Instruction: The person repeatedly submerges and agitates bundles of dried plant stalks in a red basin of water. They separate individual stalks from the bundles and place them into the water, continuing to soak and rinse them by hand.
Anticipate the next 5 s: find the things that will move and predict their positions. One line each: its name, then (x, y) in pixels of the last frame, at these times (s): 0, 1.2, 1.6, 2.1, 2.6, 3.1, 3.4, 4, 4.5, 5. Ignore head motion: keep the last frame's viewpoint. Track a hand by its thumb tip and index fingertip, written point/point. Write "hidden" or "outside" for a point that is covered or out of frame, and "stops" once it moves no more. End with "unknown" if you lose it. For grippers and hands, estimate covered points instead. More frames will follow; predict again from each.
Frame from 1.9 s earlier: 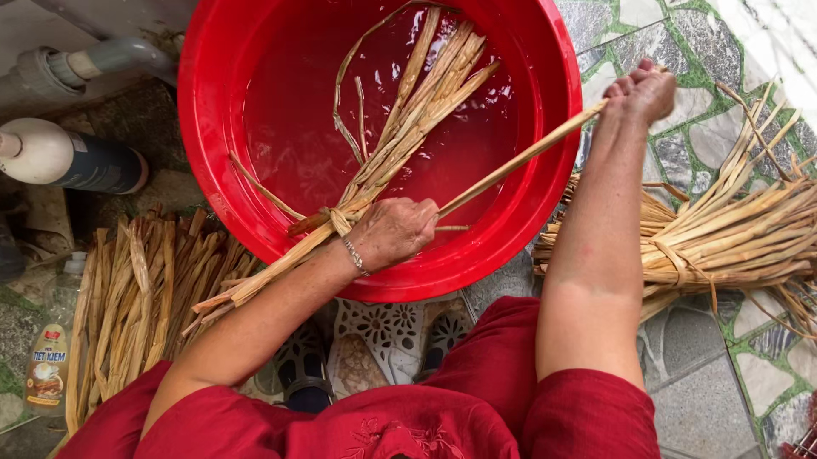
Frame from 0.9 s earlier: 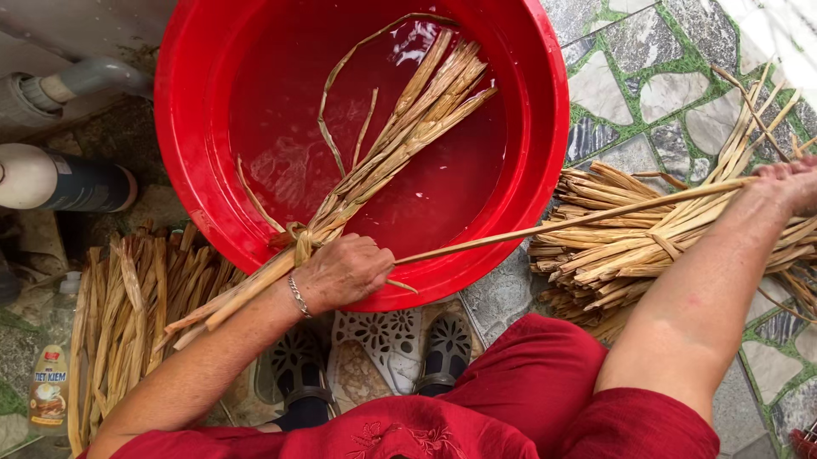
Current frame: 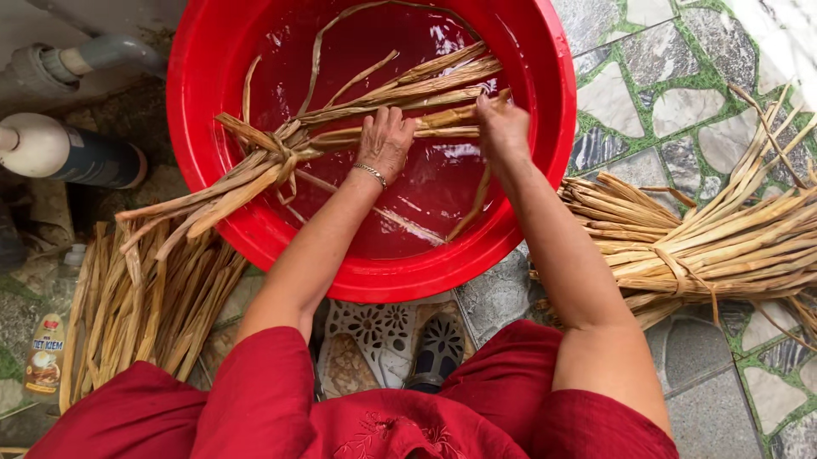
tied bundle of wet plant stalks: (345, 121) (366, 121) (366, 121) (366, 121) (360, 129) (367, 118) stops
loose bunch of wet plant stalks: (483, 179) (512, 100) (532, 137) (538, 147) (526, 161) (491, 131) (485, 125) (474, 113) (520, 82) (519, 122)
left hand: (405, 131)/(407, 121) (500, 115)/(492, 133) (468, 192)/(458, 200) (384, 218)/(375, 221) (395, 137)/(396, 133) (419, 126)/(420, 133) (436, 110)/(445, 116) (467, 67)/(466, 82) (493, 112)/(484, 122) (464, 169)/(453, 179)
right hand: (487, 91)/(480, 112) (550, 40)/(542, 38) (638, 70)/(635, 69) (723, 97)/(719, 92) (601, 32)/(588, 48) (495, 65)/(488, 82) (491, 48)/(481, 50) (480, 35)/(466, 46) (555, 21)/(546, 29) (597, 42)/(593, 44)

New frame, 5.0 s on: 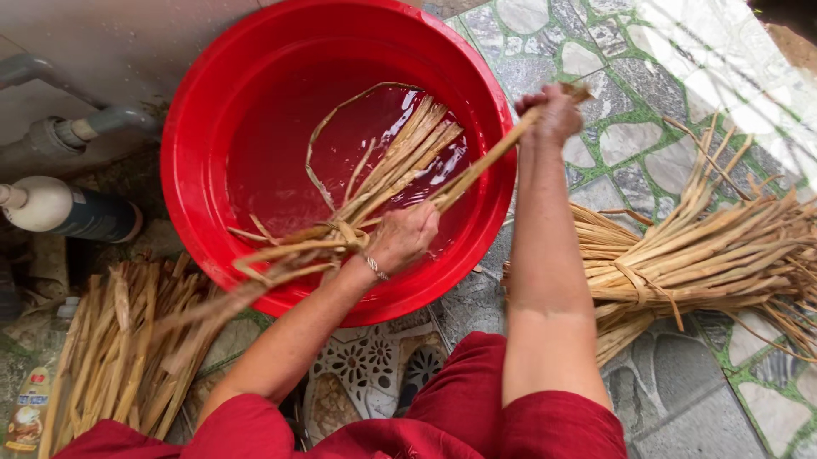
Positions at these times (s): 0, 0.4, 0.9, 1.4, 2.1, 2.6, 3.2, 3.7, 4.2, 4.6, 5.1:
tied bundle of wet plant stalks: (370, 198) (370, 198) (370, 198) (370, 198) (312, 191) (284, 182) stops
loose bunch of wet plant stalks: (485, 163) (499, 175) (526, 191) (542, 206) (484, 185) (463, 233) (440, 201) (431, 203) (448, 184) (433, 197) (466, 166)
left hand: (438, 211)/(429, 221) (410, 258)/(403, 262) (390, 304)/(382, 303) (360, 313)/(351, 314) (304, 236)/(284, 229) (397, 195)/(387, 192) (409, 191)/(412, 174) (418, 152)/(415, 163) (410, 192)/(423, 198) (417, 159)/(420, 174) (446, 204)/(443, 222)
right hand: (547, 87)/(543, 90) (588, 107)/(593, 106) (658, 118)/(656, 115) (732, 155)/(734, 150) (521, 103)/(510, 103) (460, 147)/(453, 164) (432, 134)/(439, 134) (418, 131)/(412, 135) (436, 123)/(434, 122) (413, 130)/(406, 134) (523, 76)/(511, 91)

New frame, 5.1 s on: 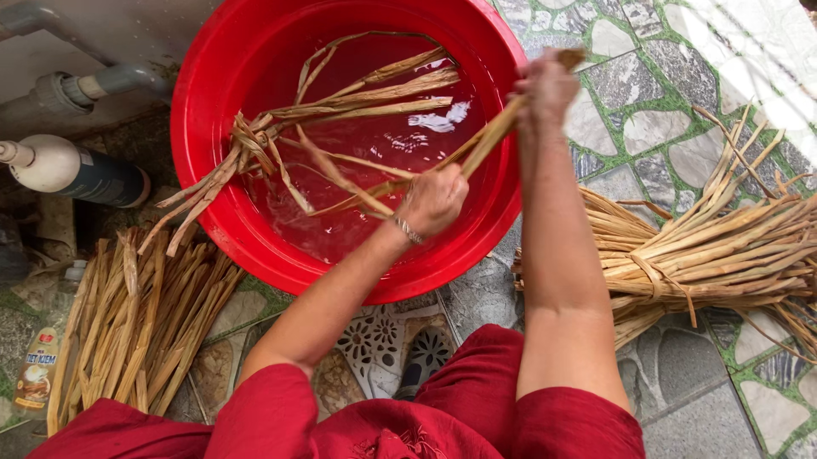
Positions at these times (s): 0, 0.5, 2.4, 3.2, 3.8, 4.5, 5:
loose bunch of wet plant stalks: (485, 140) (517, 149) (592, 189) (449, 215) (456, 204) (449, 182) (479, 135)
left hand: (462, 177)/(457, 195) (463, 213)/(455, 215) (435, 237)/(445, 231) (394, 190)/(395, 184) (408, 169)/(405, 177) (442, 133)/(447, 146) (474, 143)/(471, 145)
right hand: (552, 51)/(537, 66) (608, 72)/(604, 79) outside (444, 151)/(442, 163) (454, 145)/(448, 147) (451, 113)/(437, 115) (500, 77)/(496, 80)

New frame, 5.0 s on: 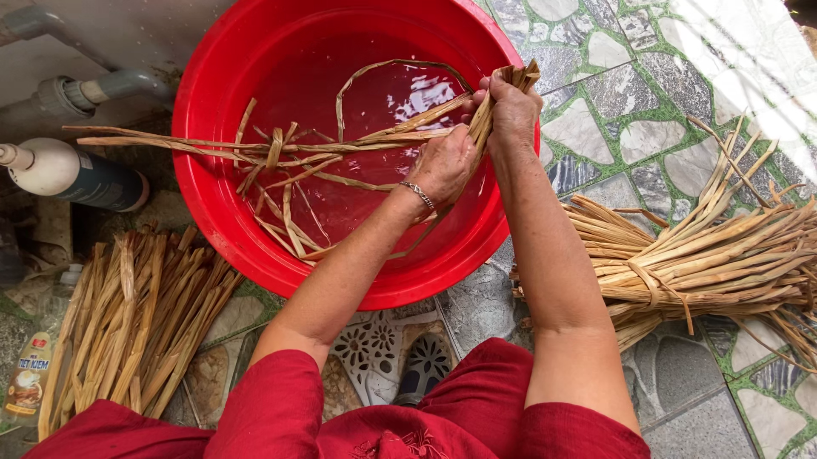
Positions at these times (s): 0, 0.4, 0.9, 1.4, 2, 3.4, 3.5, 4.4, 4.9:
loose bunch of wet plant stalks: (475, 134) (500, 153) (518, 162) (529, 161) (450, 187) (447, 188) (446, 182) (458, 150) (495, 159)
left hand: (471, 141)/(467, 143) (468, 184)/(461, 188) (447, 235)/(438, 236) (392, 265)/(385, 265) (372, 249)/(375, 210) (412, 183)/(417, 195) (414, 163)/(419, 185) (453, 134)/(451, 157) (460, 202)/(451, 209)
right hand: (496, 76)/(492, 80) (554, 76)/(547, 72) (612, 93)/(612, 84) (662, 104)/(667, 96) (454, 125)/(453, 123) (440, 108)/(438, 112) (435, 112)/(434, 116) (477, 74)/(470, 84) (556, 82)/(550, 79)

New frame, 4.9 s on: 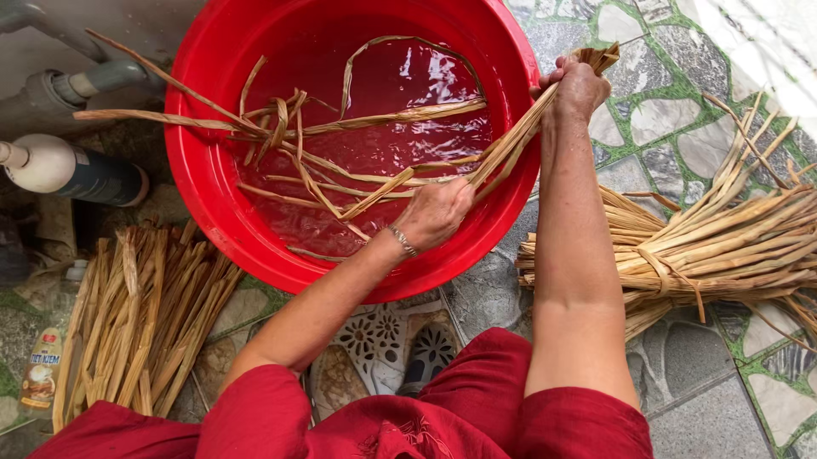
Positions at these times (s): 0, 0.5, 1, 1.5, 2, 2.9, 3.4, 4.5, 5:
loose bunch of wet plant stalks: (504, 150) (508, 153) (482, 207) (475, 210) (461, 191) (475, 141) (509, 150) (549, 145) (492, 168)
left hand: (468, 195)/(459, 203) (404, 252)/(398, 253) (367, 162)/(377, 149) (417, 158)/(416, 162) (452, 138)/(460, 150) (465, 147)/(458, 153) (455, 205)/(446, 205) (352, 279)/(343, 278) (350, 205)/(369, 149)
right hand: (568, 69)/(562, 66) (618, 72)/(619, 58) (489, 114)/(502, 119) (484, 119)/(478, 128) (467, 109)/(460, 106) (507, 53)/(505, 56) (587, 55)/(585, 54) (702, 56)/(710, 50) (552, 61)/(552, 65)

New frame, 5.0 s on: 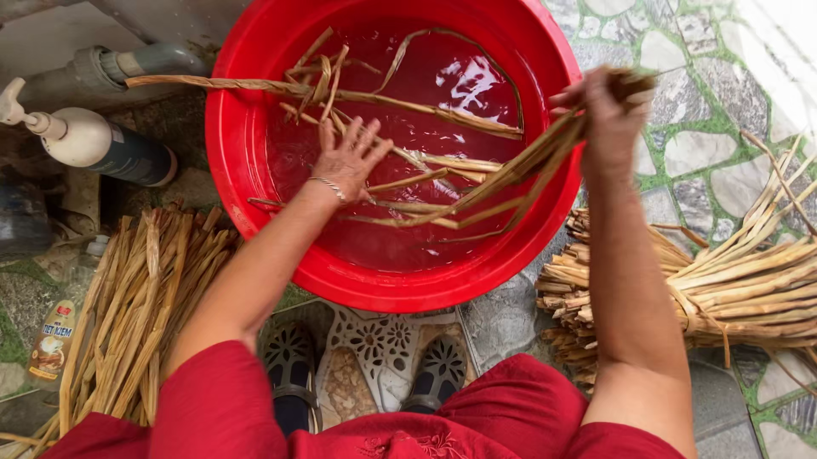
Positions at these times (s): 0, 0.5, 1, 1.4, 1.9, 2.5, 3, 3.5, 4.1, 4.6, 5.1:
loose bunch of wet plant stalks: (517, 172) (443, 213) (473, 213) (463, 201) (468, 204) (485, 188) (514, 186) (537, 182) (560, 180) (439, 220) (412, 269)
left hand: (365, 196)/(389, 141) (350, 206)/(368, 211) (421, 186)/(427, 179) (422, 187)/(429, 178) (461, 135)/(463, 141) (504, 137)/(493, 149) (501, 198)/(491, 204) (453, 244)/(445, 243) (370, 195)/(365, 194) (396, 183)/(399, 160) (374, 138)/(366, 152)
right hand: (592, 70)/(590, 74) (443, 170)/(435, 161) (486, 124)/(482, 133) (460, 122)/(460, 123) (465, 121)/(466, 121) (538, 94)/(539, 96) (600, 129)/(596, 134) (676, 160)/(679, 161) (741, 128)/(743, 129) (437, 172)/(441, 161) (439, 191)/(439, 185)

